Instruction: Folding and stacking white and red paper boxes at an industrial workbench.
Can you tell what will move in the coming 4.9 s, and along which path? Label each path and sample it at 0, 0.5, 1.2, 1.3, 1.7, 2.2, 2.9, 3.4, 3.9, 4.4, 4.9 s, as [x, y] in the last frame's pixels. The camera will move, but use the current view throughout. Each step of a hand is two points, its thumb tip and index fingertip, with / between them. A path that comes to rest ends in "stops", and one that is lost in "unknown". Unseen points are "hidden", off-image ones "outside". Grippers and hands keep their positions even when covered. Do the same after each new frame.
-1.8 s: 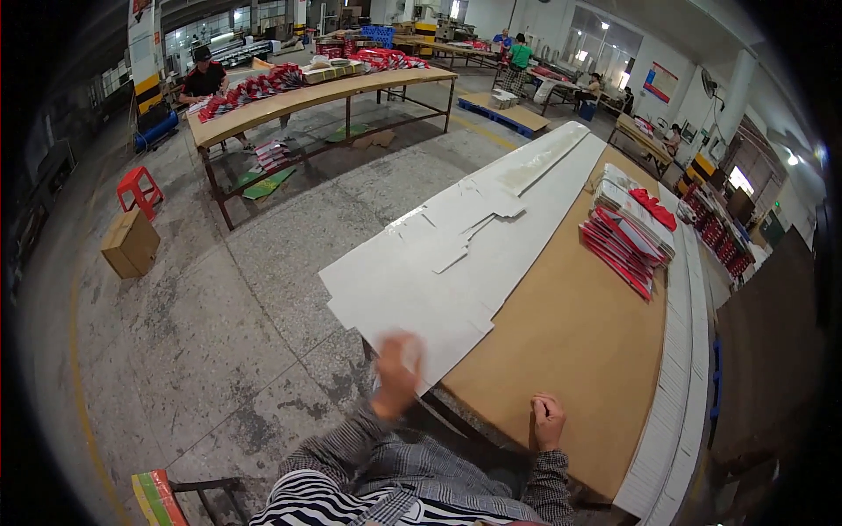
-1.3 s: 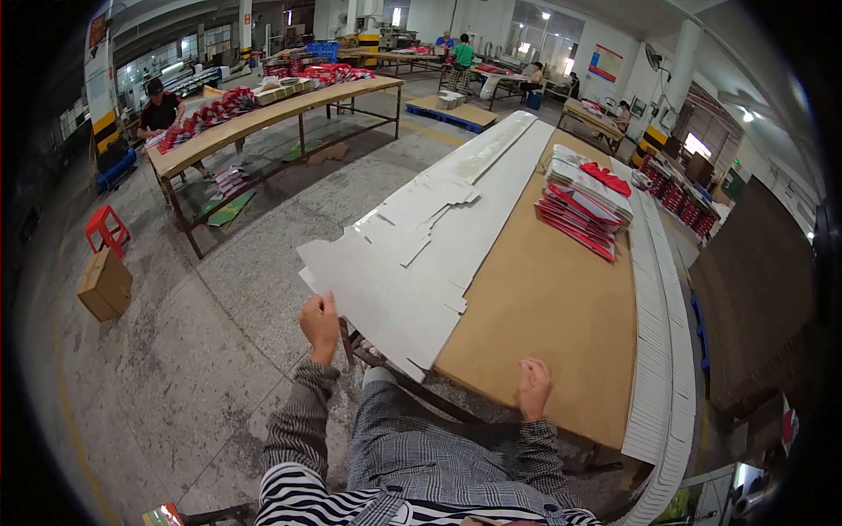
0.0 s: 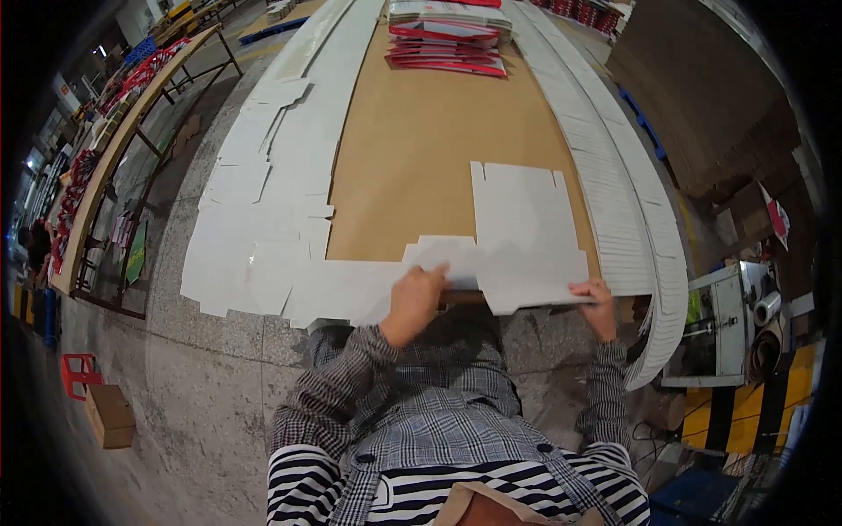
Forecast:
red and white paper box blank: [460, 263] [471, 251] [465, 255] [457, 255] [479, 270] [450, 262] [477, 259] [474, 260] [477, 253] [480, 255] [499, 238]
left hand: [441, 291]/[440, 273] [495, 279]/[481, 273] [485, 307]/[495, 283] [479, 308]/[490, 281] [483, 321]/[491, 293] [462, 369]/[478, 330] [368, 271]/[366, 259] [386, 307]/[393, 285] [432, 287]/[430, 274] [382, 300]/[396, 302] [449, 303]/[430, 299]
right hand: [574, 301]/[577, 288] [523, 274]/[523, 263] [526, 281]/[514, 275] [520, 284]/[513, 278] [510, 296]/[509, 292] [528, 296]/[530, 287] [522, 306]/[515, 291] [519, 311]/[518, 294] [516, 291]/[525, 281] [519, 303]/[525, 294] [525, 296]/[530, 300]

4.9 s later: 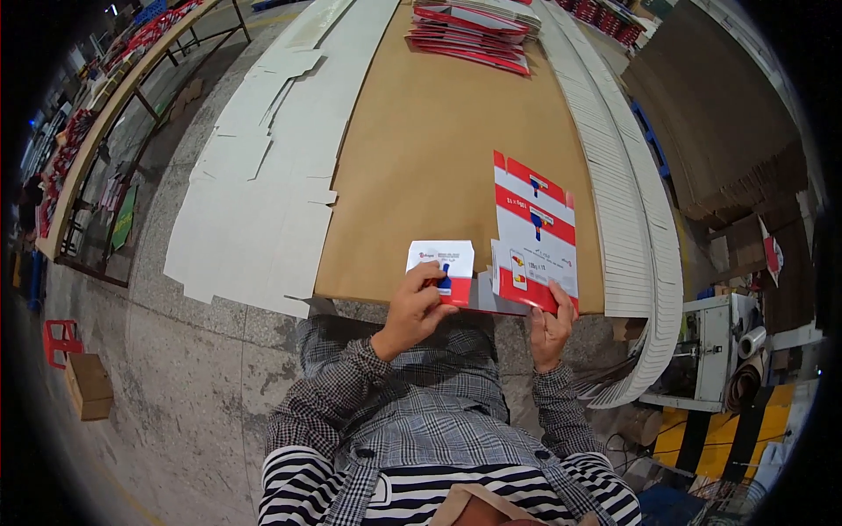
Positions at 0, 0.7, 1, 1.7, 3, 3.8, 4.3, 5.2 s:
red and white paper box blank: [516, 250] [513, 255] [517, 255] [492, 208] hidden hidden hidden hidden
red and white paper box blank: [250, 224] [250, 224] [250, 224] [250, 224] [258, 214] [446, 254] [473, 263] [479, 273]
left hand: [454, 311]/[435, 305] [455, 308]/[451, 295] [468, 288]/[457, 274] [408, 277]/[406, 274] [198, 287]/[199, 299] [472, 361]/[481, 333] [458, 279]/[456, 266] [491, 328]/[511, 303]
right hand: [532, 310]/[534, 314] [507, 319]/[520, 328] [510, 318]/[522, 326] [559, 264]/[546, 242] [460, 231]/[455, 230] [558, 325]/[547, 314] [585, 312]/[588, 303] [509, 308]/[502, 306]

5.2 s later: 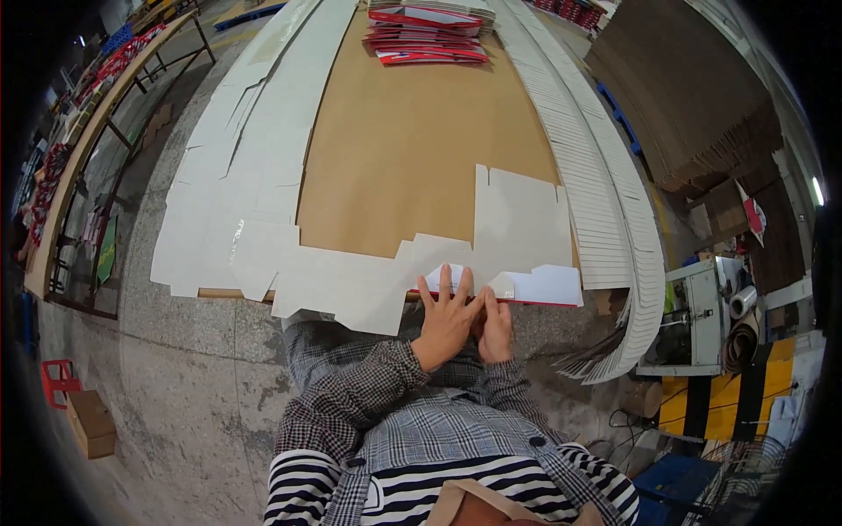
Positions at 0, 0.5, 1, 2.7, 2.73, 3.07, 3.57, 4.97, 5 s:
red and white paper box blank: [454, 263] [407, 245] [452, 251] [468, 236] [469, 236] [483, 231] [481, 239] [429, 63] [414, 63]
left hand: [470, 314]/[486, 287] [472, 347]/[475, 320] [345, 302]/[353, 287] [388, 280]/[381, 278] [399, 287]/[390, 283] [416, 295]/[409, 286] [421, 297]/[421, 280] [371, 270]/[365, 272] [368, 270]/[362, 272]
right hand: [485, 293]/[479, 292] [484, 288]/[488, 280] [523, 299]/[509, 291] [492, 299]/[499, 294] [494, 299]/[500, 294] [493, 287]/[502, 296] [483, 301]/[497, 309] [445, 70]/[447, 75] [426, 68]/[426, 77]

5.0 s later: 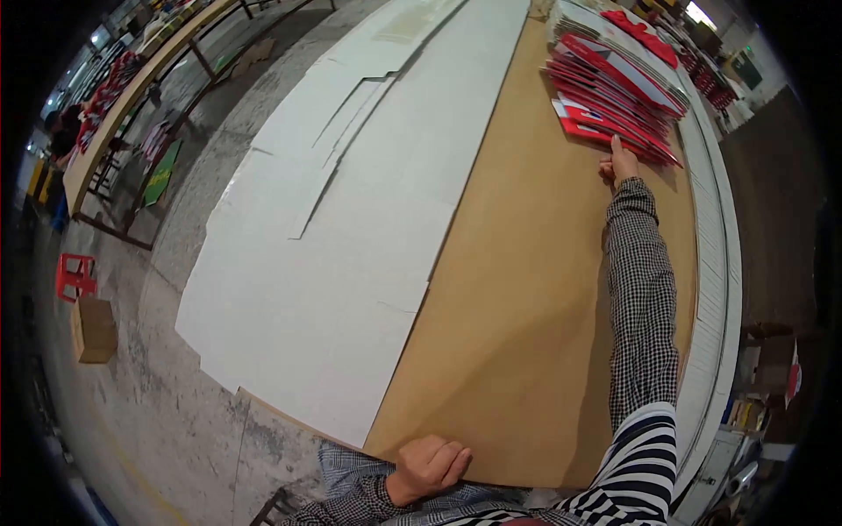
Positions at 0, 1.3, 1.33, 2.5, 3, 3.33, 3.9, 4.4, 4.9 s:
red and white paper box blank: [300, 305] [322, 243] [322, 242] [569, 398] [531, 403] [517, 391] [543, 420] [556, 390] [553, 400]
left hand: [467, 449]/[460, 449] [235, 324]/[236, 333] [236, 324]/[237, 332] [411, 500]/[444, 469] [376, 472]/[399, 456] [418, 519]/[429, 502] [503, 478]/[519, 471] [557, 449]/[562, 438] [535, 469]/[566, 459]
right hand: [609, 146]/[606, 156] [507, 406]/[502, 400] [504, 407]/[498, 401] [570, 516]/[572, 507] outside [607, 491]/[603, 481] [612, 486]/[621, 481] [606, 451]/[612, 444] [559, 480]/[561, 473]

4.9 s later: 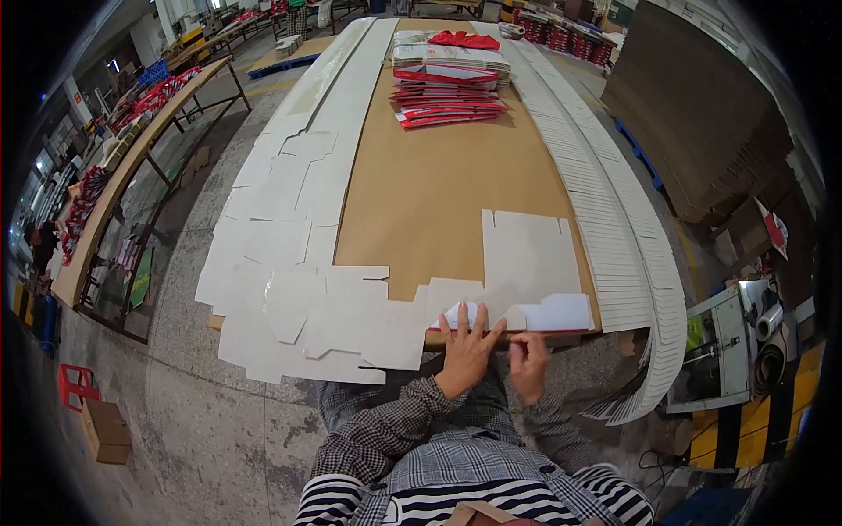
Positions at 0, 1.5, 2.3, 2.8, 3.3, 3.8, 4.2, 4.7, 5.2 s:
red and white paper box blank: [474, 292] [500, 296] [503, 294] [503, 295] [509, 286] [507, 293] [520, 288] [529, 283] [526, 290]
left hand: [486, 347]/[502, 320] [391, 325]/[396, 317] [403, 322]/[401, 285] [429, 354]/[444, 334] [450, 319]/[440, 313] [444, 357]/[455, 358] [463, 334]/[450, 328] [477, 342]/[465, 332] [476, 346]/[470, 335]
right hand: [512, 346]/[510, 339] [537, 345]/[523, 337] [533, 351]/[527, 336] [531, 357]/[528, 336] [525, 325]/[536, 319] [532, 335]/[539, 330] [540, 341]/[543, 336] [529, 332]/[540, 338] [524, 350]/[537, 355]

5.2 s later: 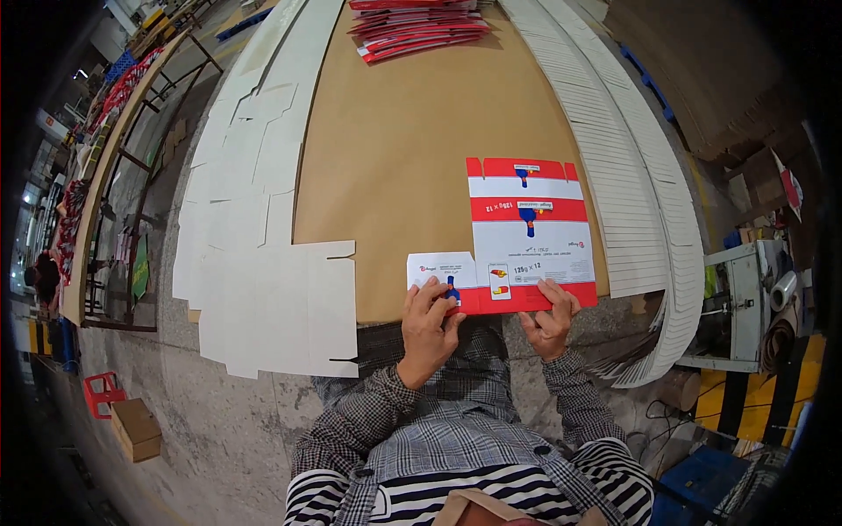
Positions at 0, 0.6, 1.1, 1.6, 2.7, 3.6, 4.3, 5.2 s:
red and white paper box blank: [520, 246] [521, 246] [520, 239] [489, 164] hidden hidden hidden hidden
red and white paper box blank: [267, 296] [267, 296] [267, 296] [267, 296] [267, 296] [393, 281] [451, 267] [446, 276]
left hand: [460, 316]/[453, 305] [470, 307]/[459, 292] [470, 239]/[456, 247] [444, 309]/[439, 306] [255, 362]/[243, 367] [414, 345]/[410, 317] [448, 286]/[441, 273] [467, 331]/[481, 301]
right hand: [518, 315]/[534, 320] [520, 316]/[535, 319] [498, 341]/[501, 343] [565, 210]/[555, 186] [439, 174]/[437, 182] [551, 338]/[543, 331] [573, 286]/[585, 280] [497, 305]/[494, 295]

